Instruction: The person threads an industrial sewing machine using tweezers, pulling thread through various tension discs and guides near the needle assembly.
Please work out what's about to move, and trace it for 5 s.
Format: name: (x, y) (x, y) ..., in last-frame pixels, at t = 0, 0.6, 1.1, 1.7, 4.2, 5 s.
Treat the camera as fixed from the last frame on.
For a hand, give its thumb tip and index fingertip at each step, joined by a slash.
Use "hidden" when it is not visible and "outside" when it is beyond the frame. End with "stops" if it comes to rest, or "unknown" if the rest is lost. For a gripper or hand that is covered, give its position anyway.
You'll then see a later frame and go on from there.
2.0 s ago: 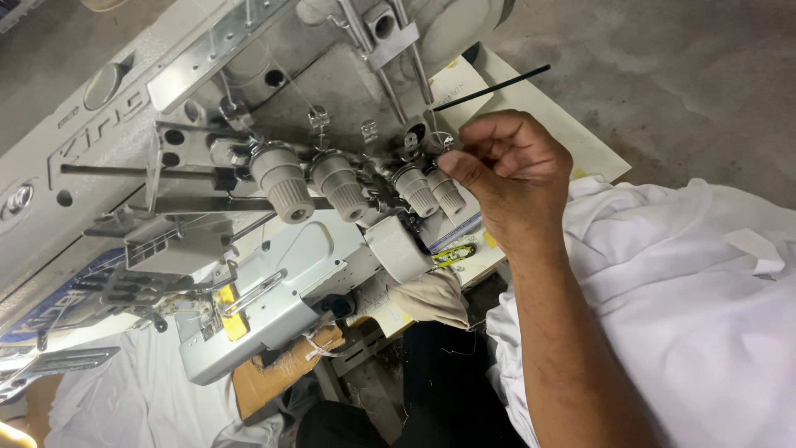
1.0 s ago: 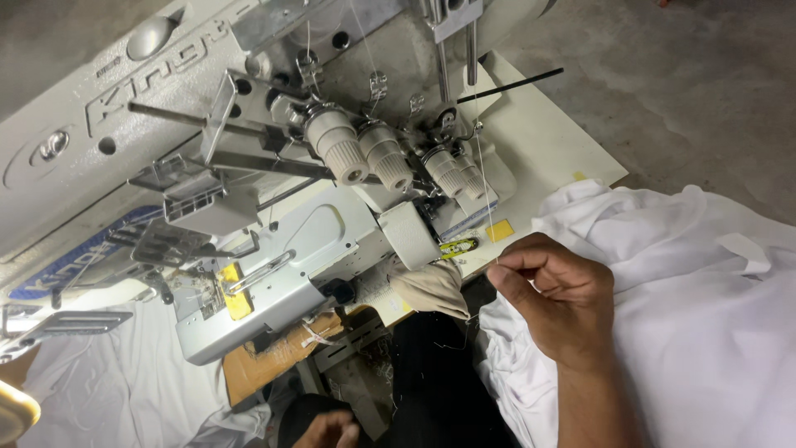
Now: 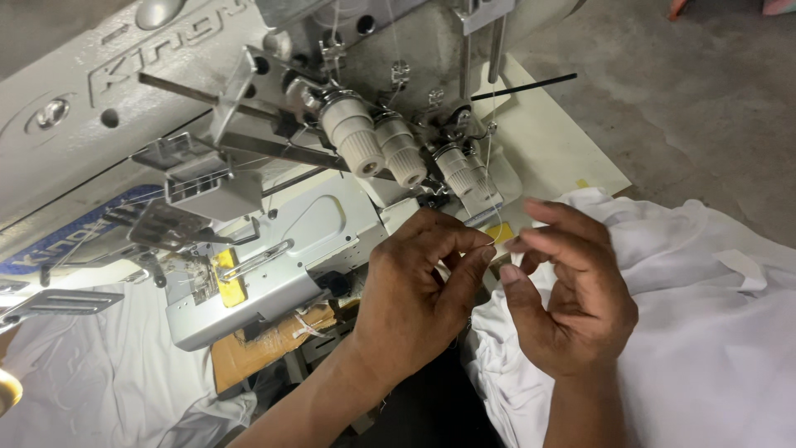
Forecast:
white sewing thread: (494, 212) (492, 214) (498, 152) (500, 152) (475, 149) (485, 149)
left hand: (484, 251)/(489, 245) (482, 235)/(481, 223) (491, 336)/(485, 322) (390, 383)/(390, 389) (295, 417)/(290, 418) (333, 428)/(325, 424)
right hand: (509, 266)/(531, 238) (498, 232)/(495, 220) (521, 149)/(517, 155) (526, 149)/(522, 155) (492, 146)/(491, 148) (532, 176)/(555, 147)

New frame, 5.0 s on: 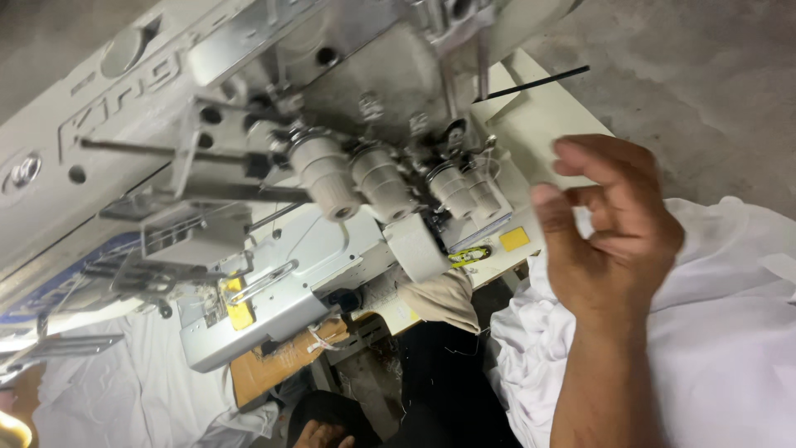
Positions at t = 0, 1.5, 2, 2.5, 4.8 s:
white sewing thread: (488, 162) hidden hidden hidden (503, 203)
metal tweezers: hidden hidden (292, 206) outside (525, 233)
left hand: (355, 436)/(347, 432) (338, 143)/(341, 147) (270, 249)/(265, 267) outside unknown

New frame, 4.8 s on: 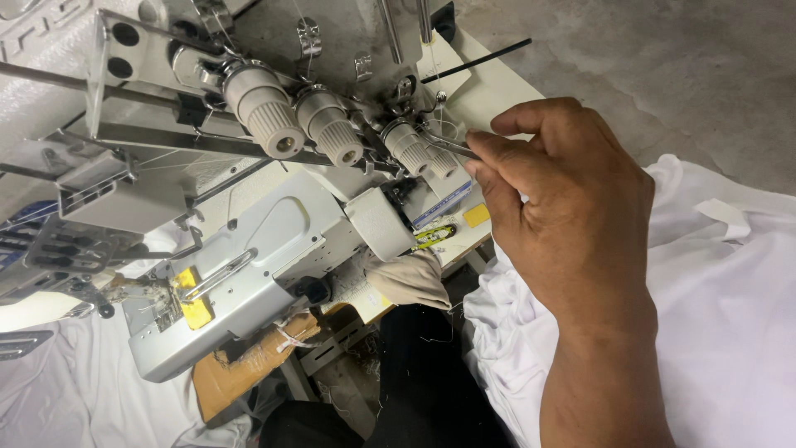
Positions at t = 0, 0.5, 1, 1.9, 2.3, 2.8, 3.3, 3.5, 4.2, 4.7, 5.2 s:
white sewing thread: (435, 124) (438, 126) (415, 247) (432, 227) (448, 135) (421, 133) (365, 194) (366, 198) (381, 166) (372, 179) (416, 226)
metal tweezers: (458, 149) (458, 142) hidden hidden (519, 157) (481, 152) (492, 165) hidden hidden hidden hidden
right hand: (473, 157)/(473, 138) (472, 150)/(469, 138) (460, 304)/(453, 290) (439, 240)/(435, 237) (470, 132)/(465, 131) (435, 128)/(427, 132) (448, 143)/(438, 155) (452, 144)/(444, 151) (458, 121)/(450, 130) (451, 129)/(442, 141) (437, 248)/(427, 252)

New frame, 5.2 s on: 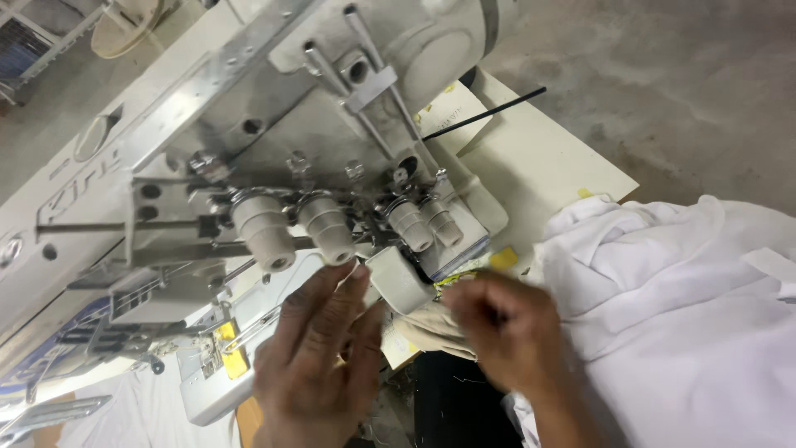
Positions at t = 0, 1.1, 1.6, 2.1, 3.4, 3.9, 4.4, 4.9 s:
white sewing thread: (435, 276) (462, 275) (437, 247) (436, 244) (436, 227) (437, 214) (430, 233) (434, 209)
metal tweezers: hidden (526, 310) (525, 314) (527, 326) (542, 318) (540, 319) (541, 318) (527, 307)
left hand: (382, 308)/(358, 273) (362, 317)/(366, 266) (409, 268)/(419, 219) (419, 276)/(418, 208) (401, 246)/(416, 246) (404, 229)/(425, 216) (394, 251)/(398, 268) (403, 228)/(425, 229)
right hand: (456, 301)/(446, 305) (458, 293)/(458, 278) (466, 299)/(463, 284) (469, 312)/(485, 338) (485, 309)/(477, 289) (474, 317)/(479, 296) (487, 317)/(472, 295) (469, 306)/(467, 299)

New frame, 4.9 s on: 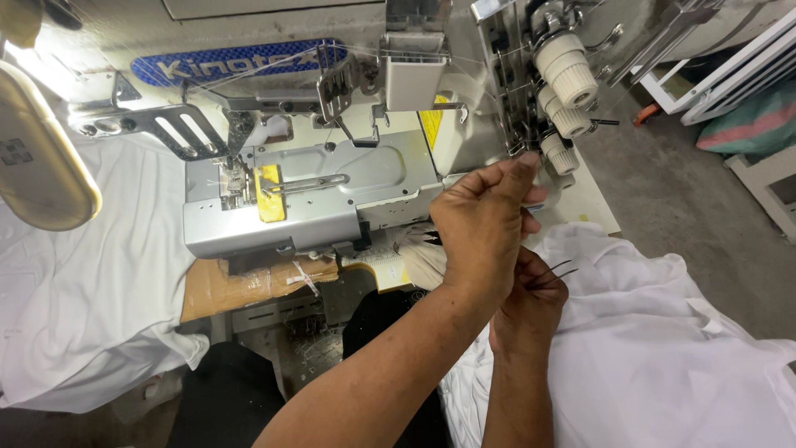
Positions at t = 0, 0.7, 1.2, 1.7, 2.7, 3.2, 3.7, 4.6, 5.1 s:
white sewing thread: (535, 162) (537, 185) (503, 220) (483, 239) (473, 242) (423, 330) (421, 313) (418, 281) (534, 289)
metal tweezers: (547, 276) (551, 283) (542, 253) (531, 214) (554, 220) (534, 246) (546, 263) hidden hidden
left hand: (529, 159)/(537, 170) (533, 186)/(531, 202) (491, 243)/(500, 233) (433, 304)/(444, 302) (414, 309)/(426, 307) (344, 414)/(341, 419) unknown
right hand: (492, 260)/(496, 252) (496, 277)/(518, 304) (499, 287)/(500, 271) (520, 228)/(537, 205) (542, 232)/(549, 224) (520, 254)/(531, 241) (525, 268)/(500, 247) (445, 290)/(430, 284) (541, 313)/(541, 305)

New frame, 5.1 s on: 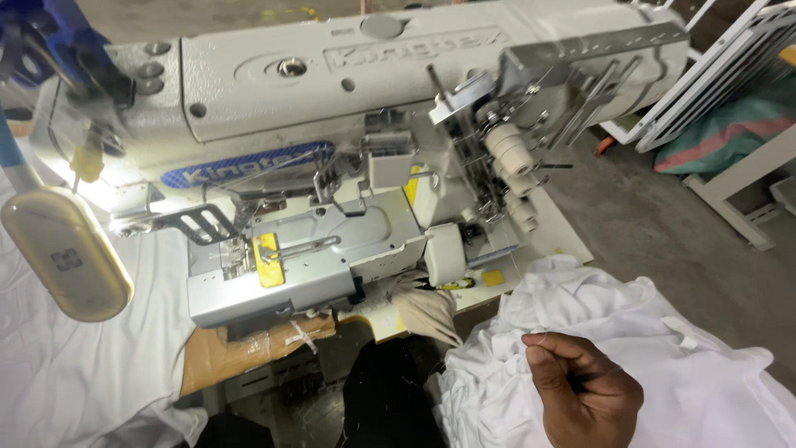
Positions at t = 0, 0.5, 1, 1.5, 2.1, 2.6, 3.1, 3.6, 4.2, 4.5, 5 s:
white sewing thread: (522, 326) (499, 354) (491, 323) (469, 314) (451, 306) (442, 309) (444, 310) stops
metal tweezers: hidden hidden hidden (557, 308) (515, 338) (466, 353) (458, 347) (464, 347) stops
right hand: (532, 348)/(531, 340) (511, 376)/(515, 368) (507, 314)/(503, 313) (498, 306)/(509, 301) (517, 344)/(505, 312) (469, 367)/(470, 349) (463, 360)/(463, 346) (466, 359)/(468, 346) stops

